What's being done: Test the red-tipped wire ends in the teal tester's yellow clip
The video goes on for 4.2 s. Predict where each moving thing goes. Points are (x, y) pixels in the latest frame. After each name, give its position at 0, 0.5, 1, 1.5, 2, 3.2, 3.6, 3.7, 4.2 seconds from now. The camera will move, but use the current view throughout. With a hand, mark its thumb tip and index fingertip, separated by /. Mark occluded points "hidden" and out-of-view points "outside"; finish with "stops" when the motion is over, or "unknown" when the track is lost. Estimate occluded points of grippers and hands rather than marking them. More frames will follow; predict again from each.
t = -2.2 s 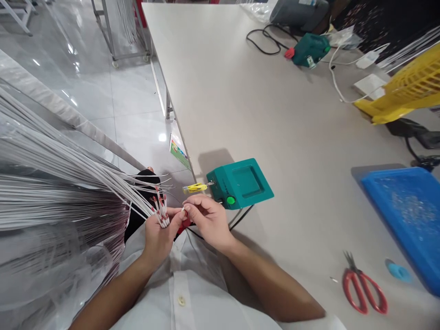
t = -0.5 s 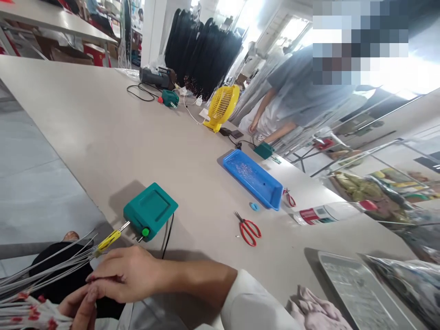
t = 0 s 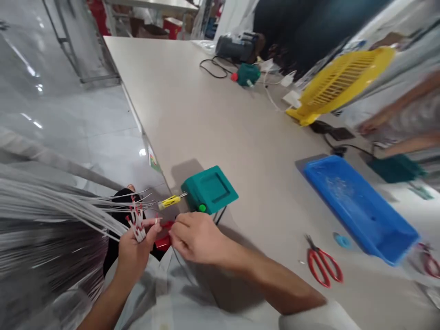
bundle of white red-tipped wires: (137, 227) (134, 216) (135, 213) (142, 212) (137, 216) hidden hidden (144, 204) (129, 221)
left hand: (162, 225)/(159, 222) (156, 217)/(153, 202) (158, 213)/(152, 199) (161, 216)/(157, 201) (157, 218)/(152, 203) unknown
right hand: (172, 230)/(174, 234) (175, 205)/(168, 198) (174, 207)/(177, 201) (173, 204)/(177, 201) (173, 210)/(167, 187) (165, 245)/(165, 242) unknown

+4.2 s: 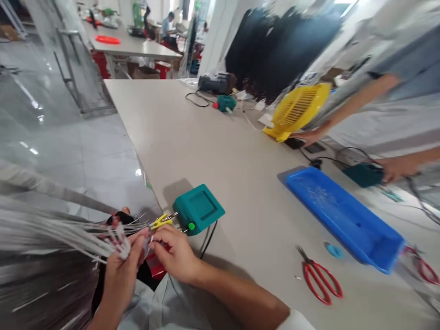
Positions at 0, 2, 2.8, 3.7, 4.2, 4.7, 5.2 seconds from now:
bundle of white red-tipped wires: (120, 246) (120, 247) (122, 259) (121, 259) (120, 261) (122, 260) (118, 254)
left hand: (144, 237)/(145, 232) (145, 251)/(143, 246) (148, 249)/(149, 248) (148, 252)/(148, 251) (147, 254)/(149, 254) (149, 256)/(150, 261) (148, 250)/(148, 251)
right hand: (151, 243)/(150, 248) (156, 238)/(151, 240) (152, 239)/(151, 247) (150, 241)/(148, 248) (154, 240)/(153, 249) (149, 255)/(147, 260) (148, 244)/(145, 249)

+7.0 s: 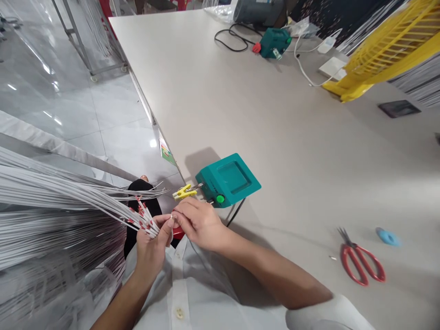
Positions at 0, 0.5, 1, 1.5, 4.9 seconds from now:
bundle of white red-tipped wires: (148, 223) (145, 215) (154, 207) (159, 204) (164, 192)
left hand: (171, 220)/(173, 219) (167, 211)/(161, 194) (175, 206)/(168, 191) (179, 206)/(172, 191) unknown
right hand: (176, 213)/(174, 217) (193, 196)/(185, 188) (193, 186)/(194, 192) (191, 191)/(189, 187) (177, 209)/(173, 203)

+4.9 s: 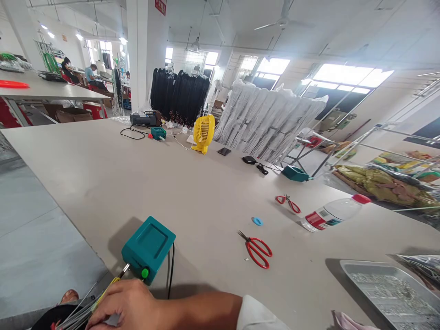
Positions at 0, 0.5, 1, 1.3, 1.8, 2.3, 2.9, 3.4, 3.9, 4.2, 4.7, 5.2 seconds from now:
bundle of white red-tipped wires: (69, 321) (67, 326) outside outside outside outside outside outside outside outside outside outside
yellow tester clip: (110, 287) (110, 287) (110, 287) (110, 287) (110, 287) (110, 287) (110, 287) (110, 287) (110, 287) (110, 287) (103, 302) (105, 302)
right hand: outside/(85, 329) (94, 327)/(96, 328) outside outside outside outside outside outside outside outside (113, 292)/(104, 291) (113, 289)/(116, 288)

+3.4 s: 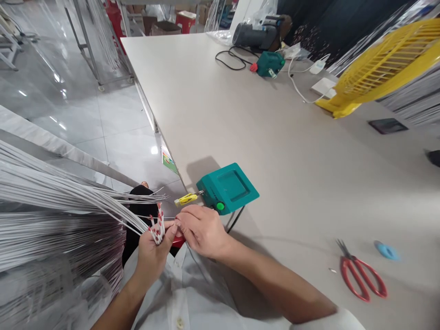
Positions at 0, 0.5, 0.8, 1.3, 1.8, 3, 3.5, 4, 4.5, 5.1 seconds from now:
bundle of white red-tipped wires: (157, 230) (154, 227) (166, 226) (158, 214) (158, 210) (154, 221) (159, 224) (153, 211) (160, 210) (162, 208)
yellow tester clip: (187, 198) (187, 198) (187, 198) (183, 200) (183, 201) (179, 203) (177, 201) (183, 200) stops
left hand: (177, 226)/(180, 228) (174, 222)/(178, 227) (181, 228)/(183, 231) (175, 213)/(169, 197) (178, 210)/(171, 195) (180, 218)/(171, 202) (179, 219)/(173, 205) (174, 211)/(167, 193) (178, 211)/(170, 197) (177, 211)/(171, 197)
right hand: (180, 222)/(176, 223) (185, 222)/(180, 215) (183, 225)/(183, 229) (195, 200)/(188, 194) (194, 197)/(195, 198) (178, 223)/(179, 205) (183, 213)/(189, 216) (193, 200)/(190, 193) (195, 196)/(197, 199) (193, 201)/(194, 195)

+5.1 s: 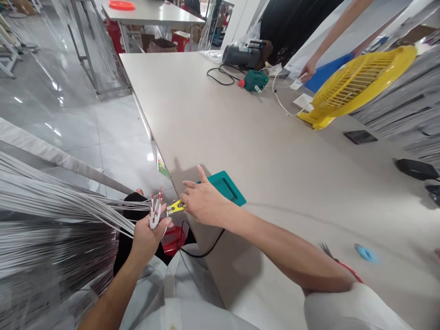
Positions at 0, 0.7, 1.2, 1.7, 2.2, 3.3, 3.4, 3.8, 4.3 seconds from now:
bundle of white red-tipped wires: (155, 214) (148, 217) (132, 228) (146, 231) (159, 230) (148, 227) (151, 228) (156, 231) (156, 227)
left hand: (169, 218)/(164, 204) (165, 220)/(158, 204) (165, 226)/(158, 209) unknown
right hand: (185, 207)/(186, 202) (182, 216)/(176, 193) (167, 226)/(165, 232) (174, 231)/(174, 232) (167, 228)/(162, 233) (174, 224)/(168, 219) (172, 224)/(168, 222) (176, 221)/(171, 227) (172, 229)/(168, 226)

